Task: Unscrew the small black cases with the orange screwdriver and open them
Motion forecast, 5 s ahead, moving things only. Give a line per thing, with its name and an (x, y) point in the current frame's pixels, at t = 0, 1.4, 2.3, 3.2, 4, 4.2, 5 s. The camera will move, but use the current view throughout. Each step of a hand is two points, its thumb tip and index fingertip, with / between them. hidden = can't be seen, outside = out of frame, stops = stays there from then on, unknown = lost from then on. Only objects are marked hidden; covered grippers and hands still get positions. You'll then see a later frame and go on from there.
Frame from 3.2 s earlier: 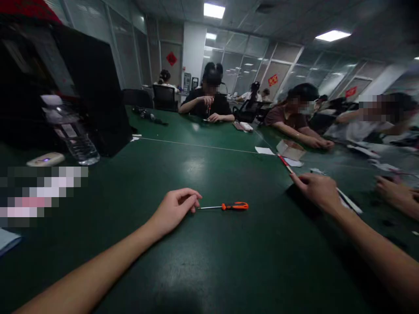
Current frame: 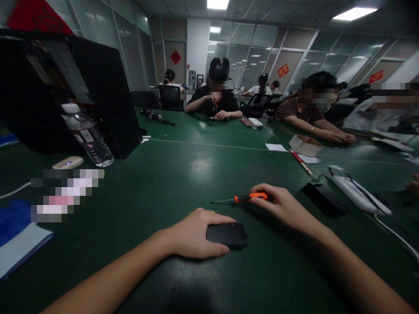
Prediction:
orange and black screwdriver: (245, 199) (254, 185) (255, 186) (249, 206) (255, 208) (251, 207) (269, 198)
small black case with circuit board: (224, 238) (229, 224) (228, 223) (228, 225) (224, 227) stops
flat black case lid: (224, 232) (228, 218) (227, 217) (226, 220) (222, 222) stops
left hand: (230, 255)/(241, 225) (232, 234)/(238, 212) (230, 237)/(235, 212) (230, 237)/(237, 217) (225, 238)/(234, 217) (229, 241)/(231, 220) (234, 238)/(231, 219)
right hand: (251, 198)/(251, 197) (244, 192)/(260, 161) (240, 196)/(260, 163) (241, 214)/(254, 186) (245, 209)/(263, 195) (242, 207)/(257, 195) (270, 182)/(276, 183)

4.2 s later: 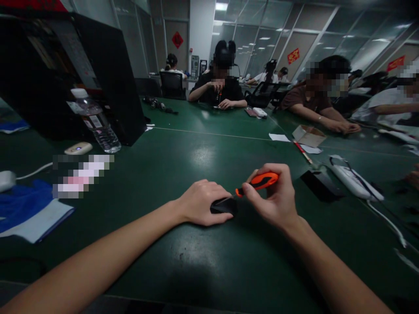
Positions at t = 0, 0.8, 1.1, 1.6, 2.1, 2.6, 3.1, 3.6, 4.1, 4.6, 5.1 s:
orange and black screwdriver: (251, 187) (268, 180) (253, 179) (251, 177) (249, 179) (249, 177) (251, 174) (247, 177) (252, 177) (260, 171) (258, 173)
small black case with circuit board: (221, 208) (222, 206) (222, 204) (220, 198) (221, 197) stops
flat black case lid: (221, 204) (222, 202) (222, 201) (220, 194) (221, 193) stops
left hand: (229, 217)/(231, 200) (234, 214)/(231, 199) (234, 214)/(231, 199) (232, 204)/(226, 190) (231, 202)/(226, 189) (230, 201)/(226, 188) (231, 202)/(225, 188) (231, 202)/(225, 189) (229, 200)/(225, 187) stops
right hand: (243, 186)/(257, 175) (270, 165)/(276, 166) (251, 166)/(253, 167) (252, 162)/(255, 166) (241, 169)/(247, 172) (245, 166)/(248, 168) (250, 165)/(254, 165) (243, 164)/(246, 165) (250, 164)/(255, 172) (264, 161)/(268, 167) (262, 162)/(264, 169)

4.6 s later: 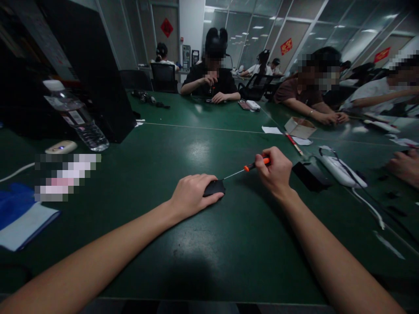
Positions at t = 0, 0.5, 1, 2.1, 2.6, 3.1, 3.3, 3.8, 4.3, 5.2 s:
orange and black screwdriver: (252, 166) (250, 168) (233, 178) (235, 174) (233, 174) (235, 174) (227, 178) (223, 178) (218, 179) (233, 173)
small black case with circuit board: (213, 189) (213, 191) (211, 189) (204, 189) (202, 191) stops
flat black case lid: (213, 186) (213, 187) (211, 186) (204, 182) (202, 185) stops
left hand: (222, 195)/(217, 182) (221, 195)/(217, 182) (220, 194)/(218, 179) (205, 191)/(205, 179) (203, 194)/(204, 181) (203, 196)/(204, 183) stops
right hand: (256, 155)/(260, 161) (254, 156)/(256, 164) (230, 171)/(240, 182) (232, 178)/(237, 176) (230, 178)/(236, 176) (232, 180)/(240, 177) (225, 183)/(230, 179) (222, 182)/(219, 182) (218, 181)/(214, 183) (220, 188)/(218, 172)

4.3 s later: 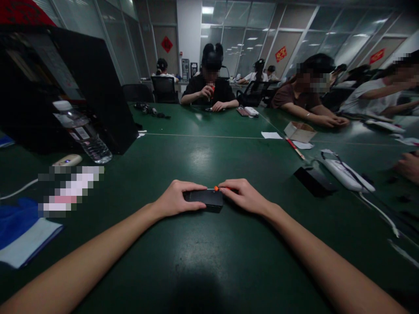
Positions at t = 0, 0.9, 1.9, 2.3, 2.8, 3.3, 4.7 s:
orange and black screwdriver: (219, 188) (233, 181) stops
right hand: (220, 190)/(216, 192) (221, 197)/(219, 181) (215, 208)/(208, 192) (215, 208)/(206, 191) stops

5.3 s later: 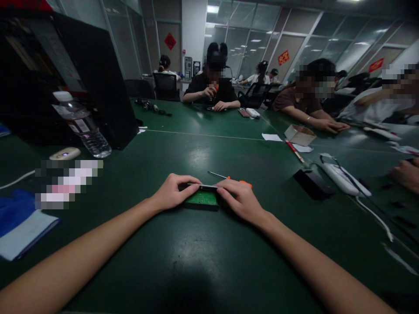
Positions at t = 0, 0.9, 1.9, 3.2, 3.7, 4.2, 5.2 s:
small black case with circuit board: (202, 200) (202, 200) (202, 198) (202, 198) (202, 199) (202, 199) (191, 202)
flat black case lid: (204, 187) (205, 185) (203, 184) (203, 185) (203, 185) (203, 184) (198, 171)
left hand: (199, 187)/(203, 187) (197, 183)/(200, 182) (201, 207)/(204, 169) (202, 207)/(207, 178) (202, 206)/(207, 180) (202, 208)/(206, 173) (190, 167)/(193, 172)
right hand: (218, 190)/(211, 190) (219, 190)/(213, 176) (220, 191)/(209, 177) (220, 192)/(210, 180) (220, 192)/(210, 179) (220, 190)/(210, 176) (197, 212)/(191, 189)

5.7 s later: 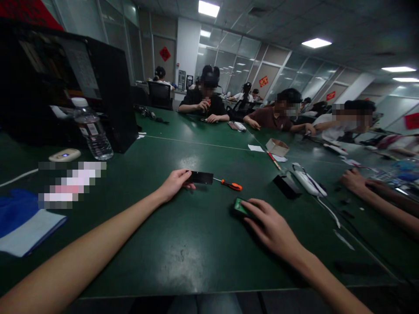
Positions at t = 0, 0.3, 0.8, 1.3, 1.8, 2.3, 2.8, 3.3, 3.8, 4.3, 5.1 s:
small black case with circuit board: (243, 209) (322, 217) (321, 223) (321, 223) hidden hidden hidden hidden hidden hidden hidden
flat black case lid: (200, 178) (202, 181) (214, 204) (215, 206) (314, 217) (317, 220) stops
left hand: (196, 172)/(195, 175) (197, 174)/(195, 174) (207, 203)/(205, 199) (207, 210)/(212, 200) (209, 204)/(212, 197) stops
right hand: (249, 218)/(242, 202) (314, 217)/(314, 207) (239, 211)/(234, 191) (229, 214)/(216, 200) (320, 217)/(317, 210) (323, 219)/(321, 211) (324, 218)/(327, 213) (325, 218)/(330, 217) (323, 216)/(328, 217) (320, 202)/(319, 205) (306, 200)/(315, 208)

